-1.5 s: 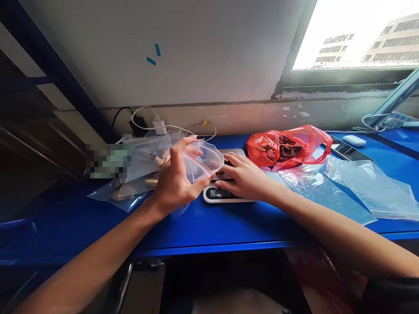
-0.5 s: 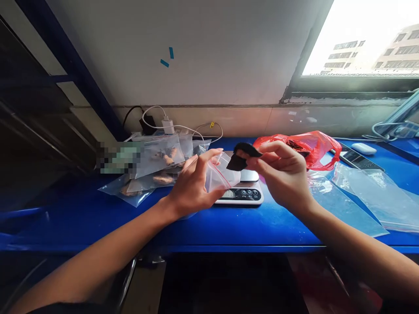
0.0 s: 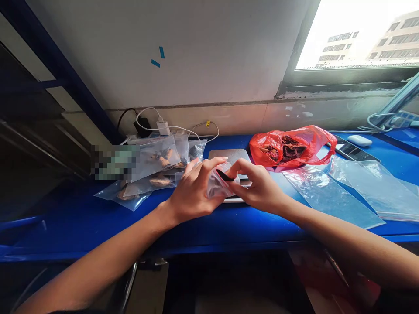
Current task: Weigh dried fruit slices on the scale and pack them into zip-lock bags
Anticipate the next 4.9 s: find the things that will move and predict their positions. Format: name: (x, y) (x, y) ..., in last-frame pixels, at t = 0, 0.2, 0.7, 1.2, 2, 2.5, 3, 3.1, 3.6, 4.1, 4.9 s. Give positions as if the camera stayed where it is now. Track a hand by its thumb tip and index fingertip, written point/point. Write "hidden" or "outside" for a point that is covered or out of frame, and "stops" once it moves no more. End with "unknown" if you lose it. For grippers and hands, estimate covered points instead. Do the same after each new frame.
clear zip-lock bag: (215, 185) (215, 182) (215, 185) (216, 189) (217, 198) (208, 197) (245, 189) (241, 184) (235, 186) (235, 199) (251, 233)
bunch of dried fruit slices: (225, 175) (228, 166) (224, 176) hidden hidden (204, 216) (247, 209) (243, 205) (235, 207) (237, 221) (253, 246)
left hand: (227, 192)/(226, 160) (229, 190)/(224, 158) (228, 193)/(227, 162) (227, 196)/(232, 169) (228, 206)/(239, 180) (229, 194)/(216, 148) (229, 190)/(226, 171) (226, 188)/(225, 177) (212, 164)/(215, 168) (212, 166)/(207, 173) (226, 187)/(225, 190)
right hand: (226, 183)/(234, 181) (229, 177)/(233, 170) (226, 187)/(228, 186) (229, 192)/(225, 193) (228, 198)/(227, 207) (233, 175)/(233, 177) (251, 151)/(253, 154) (252, 148)/(255, 153) (254, 153)/(250, 144) (247, 164)/(241, 156) (233, 189)/(231, 191)

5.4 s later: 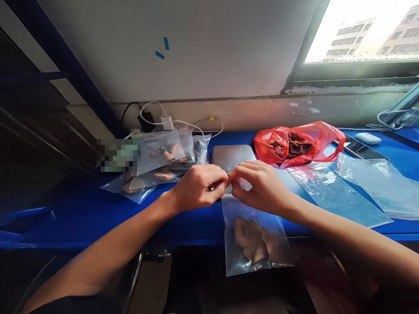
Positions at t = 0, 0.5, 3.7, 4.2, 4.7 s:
clear zip-lock bag: (254, 230) (239, 201) (172, 145) stops
bunch of dried fruit slices: (257, 242) (241, 216) (170, 150) stops
bunch of dried fruit slices: hidden hidden (299, 146) (309, 135) hidden
left hand: (227, 183)/(226, 190) (215, 177)/(213, 189) (209, 163)/(213, 161) (210, 165)/(214, 163) (215, 171)/(221, 171)
right hand: (237, 182)/(234, 185) (252, 160)/(249, 162) (307, 152)/(296, 151) (303, 140)/(302, 135) unknown

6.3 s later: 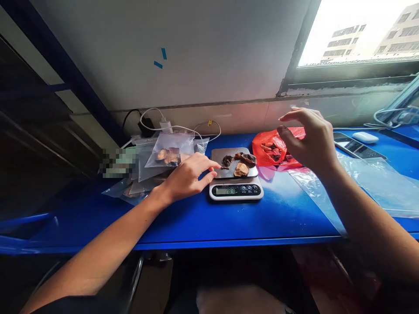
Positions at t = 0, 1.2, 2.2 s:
right hand: (281, 129)/(278, 126) (285, 143)/(286, 150) (289, 128)/(292, 123)

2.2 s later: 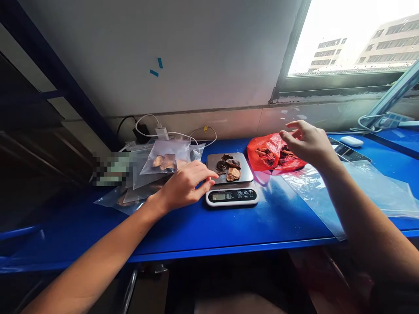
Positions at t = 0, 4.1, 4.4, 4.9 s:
dark dried fruit slice: hidden (286, 152) (239, 166) (243, 149)
right hand: (281, 134)/(283, 129) (288, 153)/(285, 154) (248, 162)/(244, 164) (250, 155)/(244, 156)

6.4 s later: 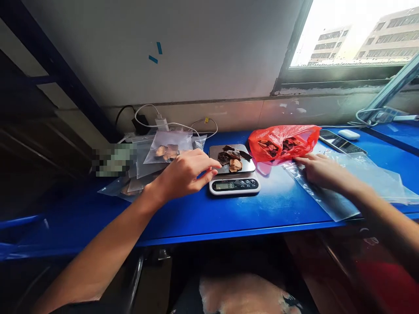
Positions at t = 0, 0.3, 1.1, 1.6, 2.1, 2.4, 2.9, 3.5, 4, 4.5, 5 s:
clear zip-lock bag: (331, 192) (331, 192) (331, 192) (331, 192) (331, 192) (331, 192) (327, 190) (251, 238) (254, 242) (259, 241) (260, 241)
left hand: (213, 171)/(218, 169) (212, 171)/(218, 169) (211, 170)/(217, 168) (215, 174)/(219, 172) (213, 171)/(218, 169) (211, 171)/(217, 168) (211, 171)/(217, 168) (233, 196)/(235, 191) (233, 197)/(237, 197) (234, 196)/(232, 198) (235, 199)/(232, 202)

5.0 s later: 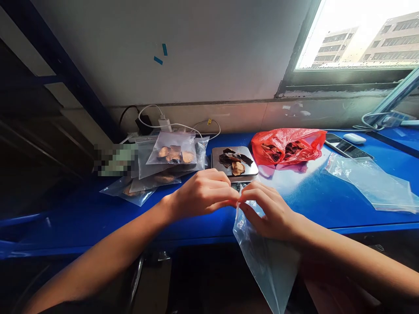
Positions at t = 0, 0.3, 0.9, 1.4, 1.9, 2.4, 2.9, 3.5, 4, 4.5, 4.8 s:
clear zip-lock bag: (267, 249) (272, 253) (264, 264) (255, 268) (197, 254) (212, 198) (211, 172) (215, 182) (224, 182) (211, 171) (210, 175)
left hand: (239, 203)/(235, 205) (238, 202)/(235, 208) (235, 201)/(233, 203) (226, 204)/(227, 210) (212, 186)/(202, 191) (226, 204)/(224, 146) (225, 172)/(216, 133) (234, 195)/(225, 148) (239, 199)/(234, 152) (231, 189)/(221, 142) (232, 189)/(224, 146)
right hand: (243, 205)/(241, 207) (243, 206)/(242, 210) (240, 201)/(244, 206) (241, 211)/(242, 214) (237, 204)/(241, 208) (221, 180)/(217, 180) (243, 177)/(237, 167) (257, 156)/(251, 160) (243, 180)/(234, 170) (226, 164)/(219, 161) (231, 163)/(222, 161)

